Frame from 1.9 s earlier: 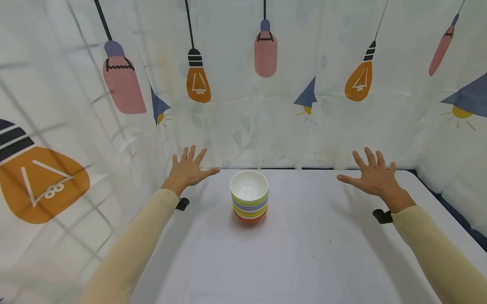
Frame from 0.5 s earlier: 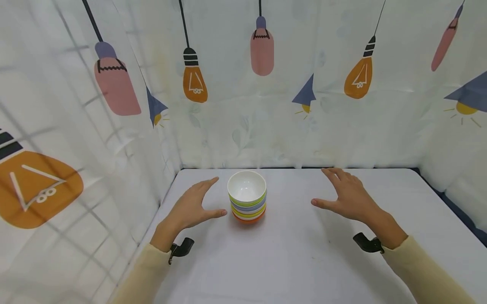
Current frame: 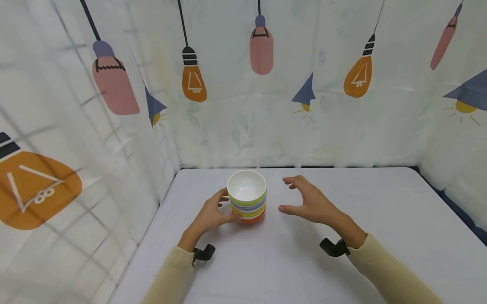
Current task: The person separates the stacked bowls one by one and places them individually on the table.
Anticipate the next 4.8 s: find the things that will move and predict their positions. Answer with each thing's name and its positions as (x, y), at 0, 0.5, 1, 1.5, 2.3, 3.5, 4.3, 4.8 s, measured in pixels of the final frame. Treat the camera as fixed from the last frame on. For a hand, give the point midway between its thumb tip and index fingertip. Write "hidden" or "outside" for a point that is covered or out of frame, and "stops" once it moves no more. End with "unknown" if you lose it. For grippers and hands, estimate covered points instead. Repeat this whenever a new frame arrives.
white bowl: (247, 186) (247, 186) (246, 186) (246, 185) (267, 167) (316, 177) (336, 179) (342, 176)
left hand: (230, 204) (237, 208) stops
right hand: (274, 195) (249, 192) (239, 190) (239, 189) (259, 171) (310, 180) (333, 181) (340, 178)

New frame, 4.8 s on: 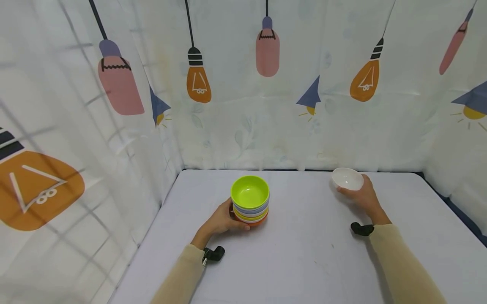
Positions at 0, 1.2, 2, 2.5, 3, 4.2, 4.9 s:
right hand: (344, 182) (357, 177) (299, 172) (262, 187) (248, 193) (242, 194) (242, 192)

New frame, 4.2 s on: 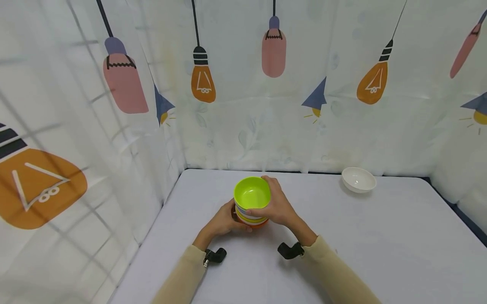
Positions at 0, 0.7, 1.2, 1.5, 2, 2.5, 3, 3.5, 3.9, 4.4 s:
lime green bowl: (252, 193) (253, 192) (255, 189) (258, 186) (268, 181) (277, 176) (290, 172) (300, 172) (307, 174) (314, 177)
right hand: (245, 195) (246, 193) (249, 189) (251, 187) (262, 181) (272, 176) (286, 172) (296, 171) (304, 174) (311, 177)

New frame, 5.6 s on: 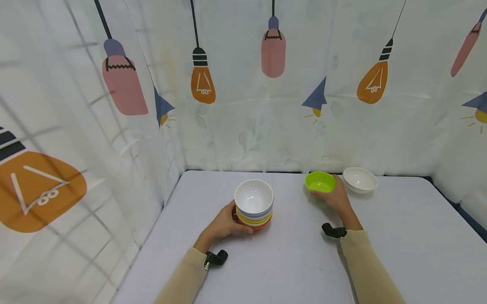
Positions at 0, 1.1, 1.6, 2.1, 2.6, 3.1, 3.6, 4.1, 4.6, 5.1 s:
right hand: (317, 183) (320, 183) (321, 183) (322, 183) (326, 182) (309, 173) (270, 187) (252, 198) (248, 198) (247, 198)

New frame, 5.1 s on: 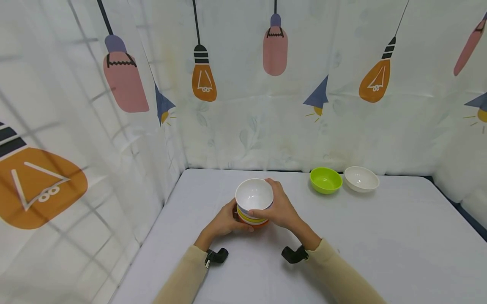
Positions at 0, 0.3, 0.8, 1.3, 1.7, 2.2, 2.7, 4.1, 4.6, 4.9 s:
white bowl: (254, 195) (254, 195) (256, 192) (260, 188) (264, 185) (270, 180) (276, 176) (287, 182) (290, 186) (290, 186)
right hand: (248, 197) (248, 196) (250, 194) (254, 189) (257, 186) (264, 181) (272, 177) (283, 182) (286, 187) (287, 187)

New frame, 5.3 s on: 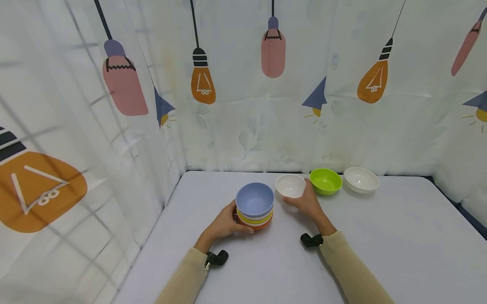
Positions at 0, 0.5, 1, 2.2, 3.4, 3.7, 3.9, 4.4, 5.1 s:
right hand: (289, 189) (288, 187) (287, 186) (289, 185) (258, 199) (253, 200) (252, 200) (250, 201) (260, 192)

